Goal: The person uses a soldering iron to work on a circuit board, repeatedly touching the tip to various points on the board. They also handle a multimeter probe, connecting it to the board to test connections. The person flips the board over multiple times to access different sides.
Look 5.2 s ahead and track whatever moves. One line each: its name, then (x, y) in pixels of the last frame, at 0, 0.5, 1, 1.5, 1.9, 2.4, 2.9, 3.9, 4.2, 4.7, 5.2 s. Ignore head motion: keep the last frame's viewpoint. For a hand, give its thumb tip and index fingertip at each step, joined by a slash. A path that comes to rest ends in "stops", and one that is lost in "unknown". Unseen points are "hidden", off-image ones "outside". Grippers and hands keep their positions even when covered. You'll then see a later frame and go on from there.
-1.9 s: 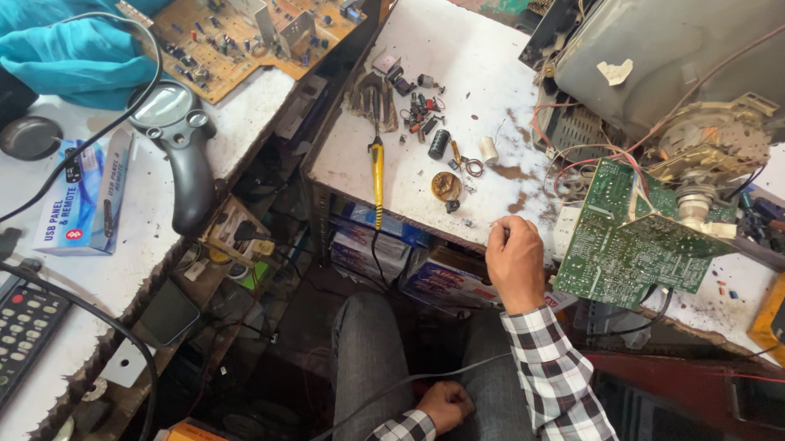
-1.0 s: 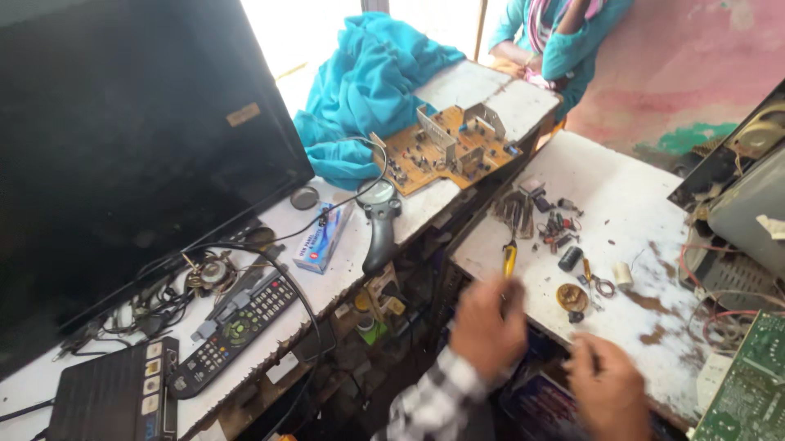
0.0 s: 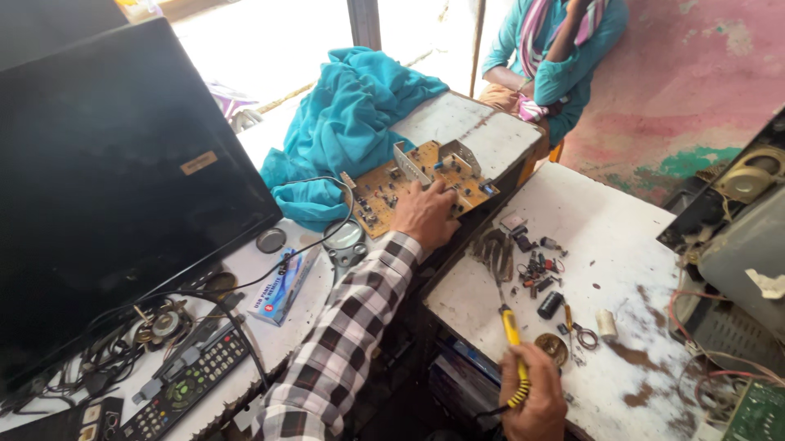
yellow soldering iron: (509, 325) (635, 392) outside outside outside outside outside outside outside (618, 431) outside
tan and green circuit board with heat sinks: (417, 186) (403, 74) outside outside outside outside outside outside outside outside outside
left hand: (456, 229)/(451, 200) (432, 98)/(422, 78) outside outside outside outside outside outside outside outside outside
right hand: (508, 360)/(517, 346) (687, 436)/(665, 418) outside outside outside outside outside outside outside outside outside

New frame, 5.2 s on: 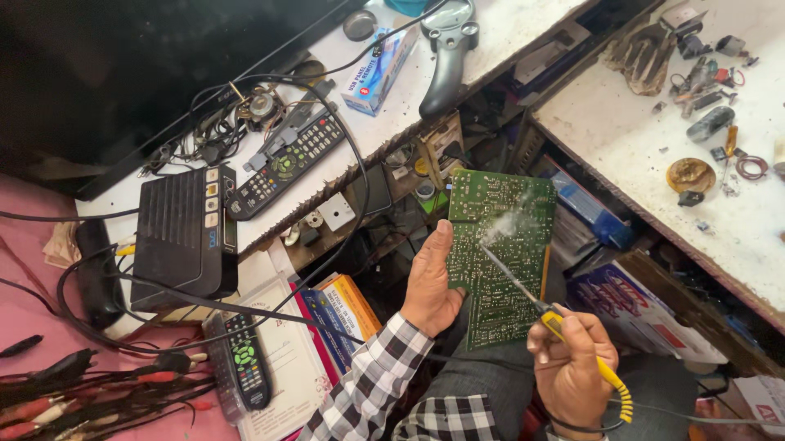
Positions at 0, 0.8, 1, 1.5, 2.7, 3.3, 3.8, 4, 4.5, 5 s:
yellow soldering iron: (553, 322) (550, 330) (543, 333) (523, 357) (561, 365) (559, 361) (558, 363) (563, 365) outside (668, 432)
tan and green circuit board with heat sinks: (500, 255) (505, 257) (507, 258) (511, 271) (520, 275) (522, 276) (523, 275) (528, 277) (575, 288) (549, 291)
left hand: (441, 226)/(467, 226) (448, 229)/(472, 231) (450, 231)/(473, 233) (464, 243)/(482, 249) (473, 252)/(488, 258) (474, 253)/(490, 258) (479, 255)/(495, 256) (487, 257)/(498, 258) (590, 346)/(569, 305) (576, 374)/(574, 306)
right hand: (575, 322)/(560, 314) (569, 332)/(557, 321) (561, 337)/(551, 326) (516, 363)/(530, 350) (570, 375)/(568, 362) (570, 371)/(566, 359) (572, 369)/(565, 356) (584, 374)/(578, 361) outside outside/(676, 424)

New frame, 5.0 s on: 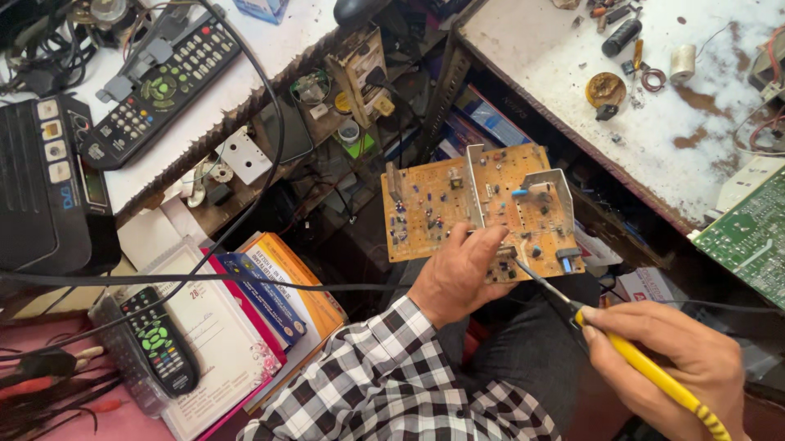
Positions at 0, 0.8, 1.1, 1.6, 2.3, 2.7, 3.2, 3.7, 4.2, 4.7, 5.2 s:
yellow soldering iron: (589, 321) (584, 301) (670, 323) (634, 270) (523, 205) (589, 227) (517, 271) (493, 250) (490, 245) stops
tan and green circuit board with heat sinks: (478, 212) (466, 215) (465, 222) (467, 192) (428, 212) (443, 209) (432, 210) (435, 206) stops
left hand: (507, 288)/(502, 223) (489, 294)/(489, 230) (500, 286)/(486, 243) (454, 210)/(452, 206) (423, 191)/(429, 186) (421, 178)/(429, 173) (411, 173)/(419, 173) (408, 170)/(418, 168) (412, 171)/(420, 168) stops
right hand: (595, 336)/(595, 313) (601, 308)/(591, 292) (690, 339)/(678, 329) (669, 306)/(631, 273) (511, 228)/(508, 205) (598, 270)/(586, 236) (537, 279)/(523, 256) (514, 252)/(495, 241) (511, 244)/(490, 236) stops

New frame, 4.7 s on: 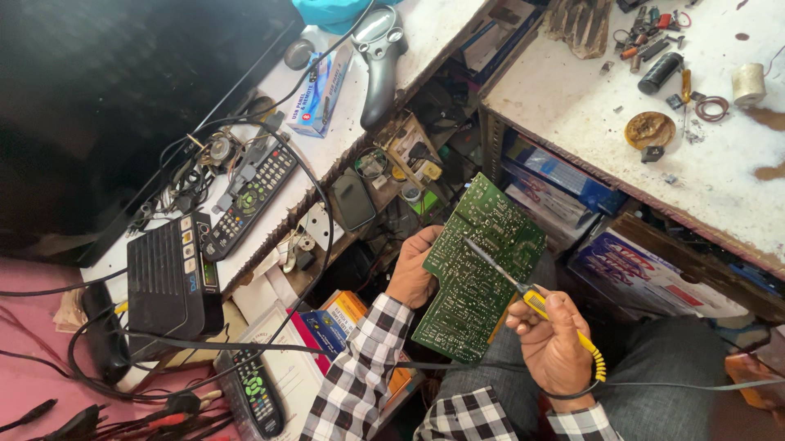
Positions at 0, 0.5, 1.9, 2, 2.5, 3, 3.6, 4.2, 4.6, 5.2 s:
yellow soldering iron: (536, 301) (535, 302) (515, 316) (516, 316) (517, 321) (732, 329) (692, 296) (732, 304) outside (589, 73)
tan and green circuit board with heat sinks: (478, 268) (478, 268) (477, 267) (477, 267) (480, 267) (481, 196) outside outside stops
left hand: (447, 239)/(457, 235) (447, 238)/(459, 233) (448, 239)/(454, 236) (448, 238)/(455, 236) (451, 236)/(461, 233) (458, 167)/(457, 164) outside outside (666, 202)/(673, 207) (542, 219)/(540, 222)
right hand: (559, 299)/(533, 293) (557, 300)/(532, 294) (520, 328)/(519, 311) (522, 326)/(520, 309) (522, 331)/(523, 313) (752, 347)/(729, 333) (724, 315)/(703, 285) (764, 320)/(742, 291) (768, 326)/outside (585, 100)/(582, 74)

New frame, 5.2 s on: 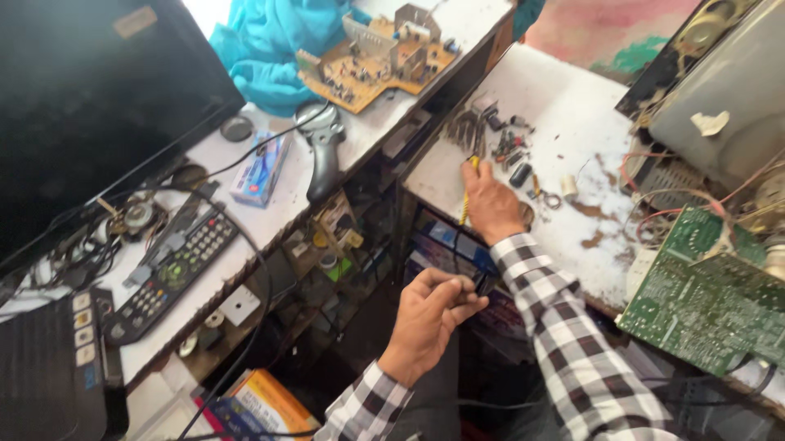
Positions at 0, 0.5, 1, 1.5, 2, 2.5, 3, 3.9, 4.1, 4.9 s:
tiny electronic component: hidden hidden (640, 395) (642, 392) (642, 393) (637, 394) (668, 384) stops
left hand: (457, 280)/(456, 283) (517, 320)/(511, 312) (631, 413)/(640, 402) (636, 388)/(653, 385) (636, 392)/(656, 387) (632, 386)/(653, 379) (661, 382)/(683, 370) (661, 382)/(684, 377) (665, 384)/(685, 380) (660, 380)/(679, 375)
right hand: (472, 186)/(468, 168) (527, 306)/(520, 305) (639, 397)/(620, 389) (641, 395)/(619, 393) (647, 399)/(630, 391) (650, 394)/(632, 388) (675, 386)/(660, 377) (670, 389)/(659, 381) stops

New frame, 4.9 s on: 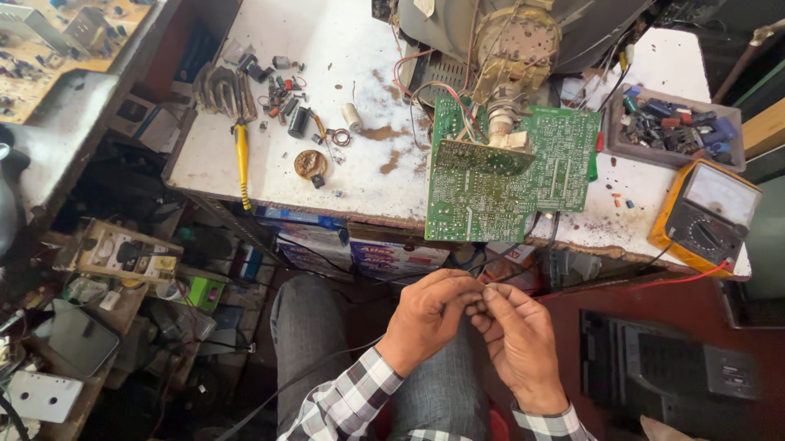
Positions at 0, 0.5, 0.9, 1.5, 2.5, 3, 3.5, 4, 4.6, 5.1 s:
tiny electronic component: (482, 290) (483, 273) hidden hidden hidden hidden hidden (488, 323) (488, 327) (479, 317)
left hand: (466, 292)/(477, 282) (463, 278)/(476, 267) (446, 301)/(448, 293) (413, 375)/(414, 375) (401, 367)/(406, 365) (400, 368)/(405, 366) (430, 321)/(432, 291) (460, 321)/(477, 319) (462, 326)/(479, 325) (450, 313)/(470, 308)
right hand: (493, 292)/(480, 289) (496, 279)/(486, 278) (499, 221)/(496, 222) (495, 215)/(497, 217) (490, 213)/(497, 216) (491, 214)/(499, 217) (479, 285)/(474, 287) (501, 326)/(492, 327) (501, 333)/(490, 331) (491, 318)/(482, 320)

